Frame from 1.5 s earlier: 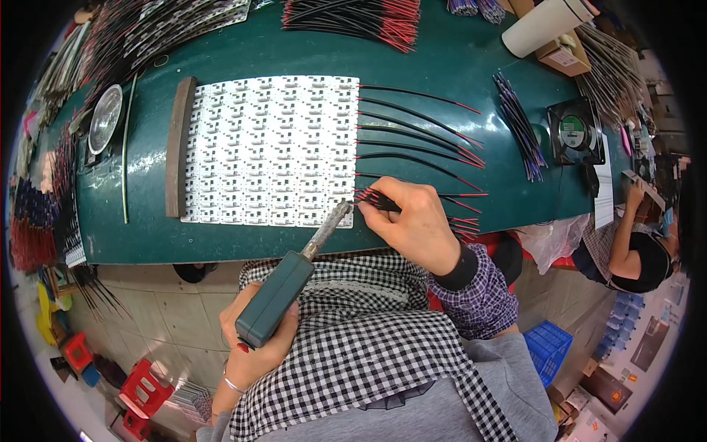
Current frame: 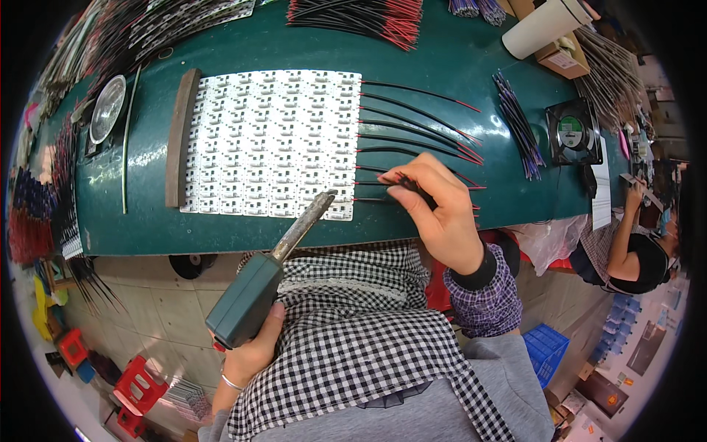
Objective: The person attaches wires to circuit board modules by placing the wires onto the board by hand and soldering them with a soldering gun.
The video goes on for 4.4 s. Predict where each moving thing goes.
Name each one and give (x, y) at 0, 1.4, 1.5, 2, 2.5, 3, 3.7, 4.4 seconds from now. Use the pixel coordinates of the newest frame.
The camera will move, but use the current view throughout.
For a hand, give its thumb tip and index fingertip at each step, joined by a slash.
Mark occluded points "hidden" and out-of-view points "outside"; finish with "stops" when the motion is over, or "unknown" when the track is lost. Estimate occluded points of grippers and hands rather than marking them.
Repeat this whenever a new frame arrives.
green soldering gun: (253, 290) (270, 293) (272, 293) (279, 295) (275, 298) (251, 299) (246, 266) (229, 277)
bunch of black wires with red tips: (414, 189) (386, 208) (385, 207) (385, 208) (386, 203) (384, 205) (552, 171) (376, 193)
left hand: (278, 306)/(270, 294) (286, 311)/(279, 300) (287, 311)/(280, 300) (290, 315)/(282, 303) (286, 315)/(282, 306) (276, 316)/(268, 305) (269, 287)/(248, 265) (253, 294)/(240, 273)
right hand: (394, 192)/(393, 177) (363, 212)/(368, 204) (364, 211)/(369, 204) (366, 211)/(371, 204) (364, 209)/(369, 203) (362, 210)/(367, 203) (608, 144)/(599, 131) (353, 198)/(356, 183)

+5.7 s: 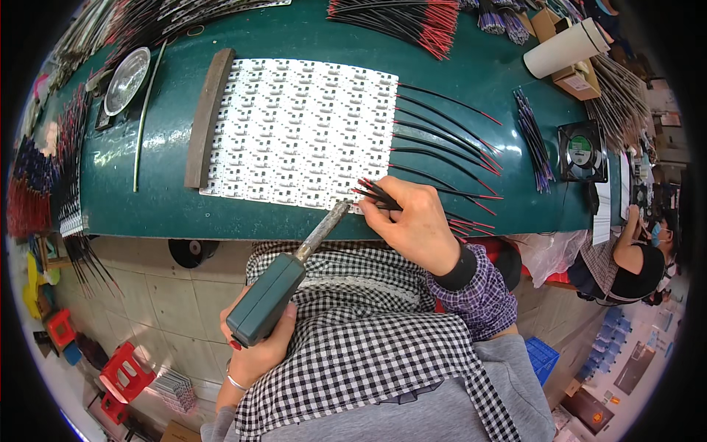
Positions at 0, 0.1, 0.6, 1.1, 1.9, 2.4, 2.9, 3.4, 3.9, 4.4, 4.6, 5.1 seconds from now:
green soldering gun: (274, 288) (276, 288) (275, 292) (284, 290) (276, 292) (278, 291) (278, 289) (271, 293) (256, 292) (252, 280) (257, 280) (264, 279)
bunch of black wires with red tips: (386, 199) (386, 199) (386, 197) (386, 198) (388, 193) (387, 195) (386, 195) (384, 195) (384, 196) (406, 183) (401, 186) (394, 191)
left hand: (290, 305)/(284, 296) (290, 304)/(284, 295) (288, 306)/(282, 297) (292, 307)/(287, 299) (290, 308)/(284, 298) (290, 308)/(285, 298) (289, 305)/(284, 296) (285, 308)/(280, 297) (282, 311)/(274, 299) (280, 303)/(266, 279) (281, 298)/(276, 289) (284, 294)/(278, 289)
right hand: (364, 204)/(376, 202) (363, 204)/(376, 202) (363, 203)/(377, 202) (364, 202)/(377, 203) (366, 201)/(372, 195) (364, 203)/(370, 197) (365, 204)/(372, 202) (365, 203)/(375, 204) (365, 202)/(375, 203) (394, 187)/(401, 178) (391, 190)/(389, 175) (373, 194)/(378, 188)

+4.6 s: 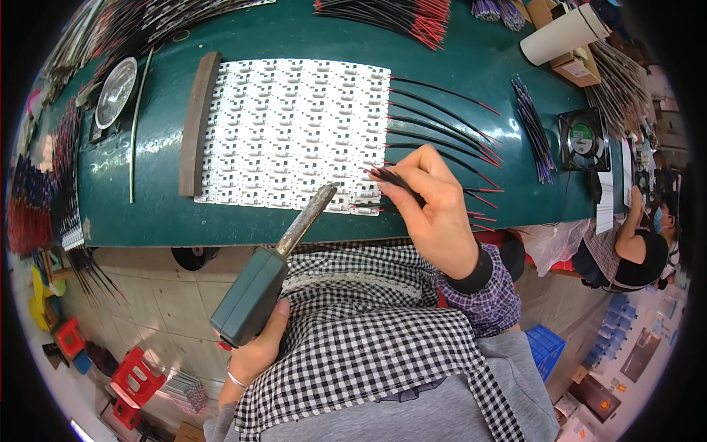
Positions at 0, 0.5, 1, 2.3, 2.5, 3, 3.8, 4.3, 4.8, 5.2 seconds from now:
green soldering gun: (257, 285) (264, 283) (267, 284) (275, 282) (275, 282) (255, 287) (268, 268) (277, 264) (265, 271) (262, 273)
bunch of black wires with red tips: (399, 185) (391, 189) (389, 186) (388, 181) (387, 181) (387, 174) (386, 172) (381, 169) (379, 166) (381, 162)
left hand: (283, 302)/(277, 292) (285, 298)/(279, 293) (287, 298)/(278, 287) (288, 299)/(281, 286) (289, 299)/(283, 287) (280, 300)/(274, 288) (289, 284)/(280, 274) (292, 280)/(286, 266) (285, 284)/(274, 267) unknown
right hand: (388, 189)/(385, 173) (370, 193)/(375, 186) (370, 191)/(376, 188) (368, 188)/(374, 186) (367, 189)/(373, 186) (382, 180)/(382, 170) (370, 176)/(375, 173) stops

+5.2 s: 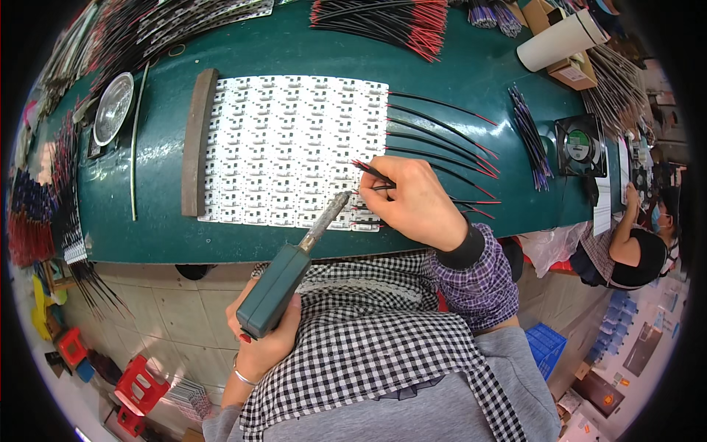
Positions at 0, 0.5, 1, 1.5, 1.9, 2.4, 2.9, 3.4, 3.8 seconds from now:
green soldering gun: (267, 287) (264, 289) (257, 280) (263, 272) (273, 270) (280, 269) (275, 271) (264, 277) (256, 270)
bunch of black wires with red tips: (380, 177) (373, 180) (395, 175) (391, 174) (387, 173) (385, 171) (387, 165) (384, 169) (407, 155)
right hand: (368, 190)/(375, 189) (368, 191)/(377, 190) (382, 176)/(374, 154) (372, 176)/(375, 166) (373, 179)/(375, 167) (373, 180)/(378, 171) (372, 177)/(376, 173) (372, 179)/(373, 174) (384, 156)/(386, 148)

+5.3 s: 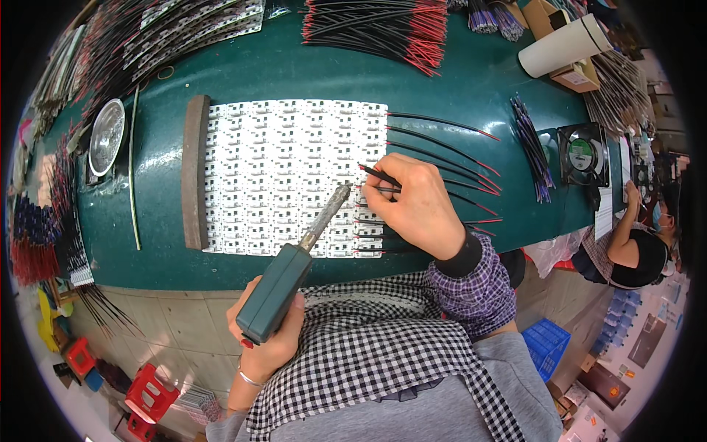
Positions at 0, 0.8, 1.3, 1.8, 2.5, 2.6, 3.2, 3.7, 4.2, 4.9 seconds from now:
green soldering gun: (281, 283) (259, 286) (264, 271) (269, 269) (282, 267) (284, 265) (279, 274) (279, 277) (253, 276) (274, 261)
bunch of black wires with red tips: (386, 178) (378, 178) (391, 177) (392, 175) (386, 172) (387, 172) (390, 171) (386, 173) (383, 150) (395, 170)
left hand: (296, 298)/(288, 283) (287, 302)/(277, 287) (286, 292)/(270, 265) (291, 293)/(275, 264) (299, 284)/(291, 271) (300, 284)/(292, 270) (296, 291)/(286, 273) (296, 294)/(289, 281) (283, 295)/(266, 265) (298, 279)/(288, 269)
right hand: (372, 188)/(378, 183) (373, 187)/(376, 182) (378, 175)/(379, 165) (375, 176)/(377, 169) (371, 176)/(375, 172) (371, 176)/(376, 172) (372, 175)/(376, 171) (372, 180)/(374, 175) (387, 160)/(384, 154) (377, 170)/(380, 166)

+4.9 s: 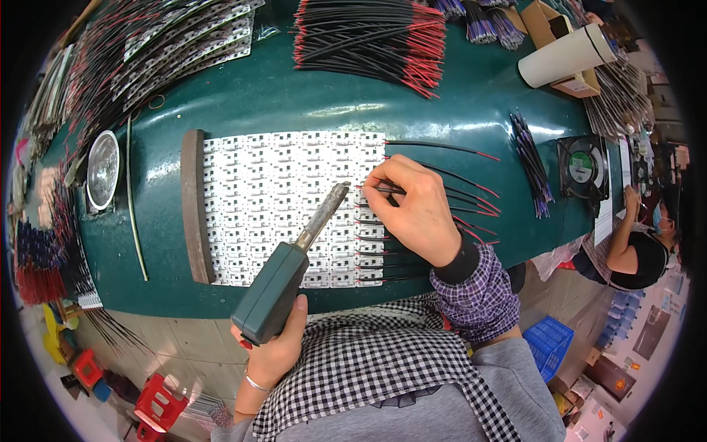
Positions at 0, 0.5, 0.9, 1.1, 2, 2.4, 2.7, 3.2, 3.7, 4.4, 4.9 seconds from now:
green soldering gun: (276, 282) (289, 277) (277, 286) (278, 285) (263, 283) (252, 278) (262, 276) (273, 272) (285, 269) (280, 273) (276, 277)
bunch of black wires with red tips: (390, 189) (389, 189) (388, 189) (389, 188) (408, 191) (408, 190) (396, 180) (387, 181) stops
left hand: (300, 298)/(290, 289) (307, 296)/(300, 288) (301, 304)/(290, 291) (299, 304)/(286, 287) (289, 303)/(273, 280) (279, 294)/(259, 269) (287, 293)/(271, 270) (298, 288)/(286, 279) (305, 290)/(298, 282) (299, 293)/(288, 277) (299, 297)/(288, 285)
right hand: (372, 190)/(375, 185) (371, 190)/(375, 187) (371, 190)/(376, 189) (370, 189)/(375, 188) (385, 187)/(386, 183) (414, 202)/(397, 164) (377, 177)/(371, 167) (371, 180)/(375, 179) (370, 179)/(374, 179) stops

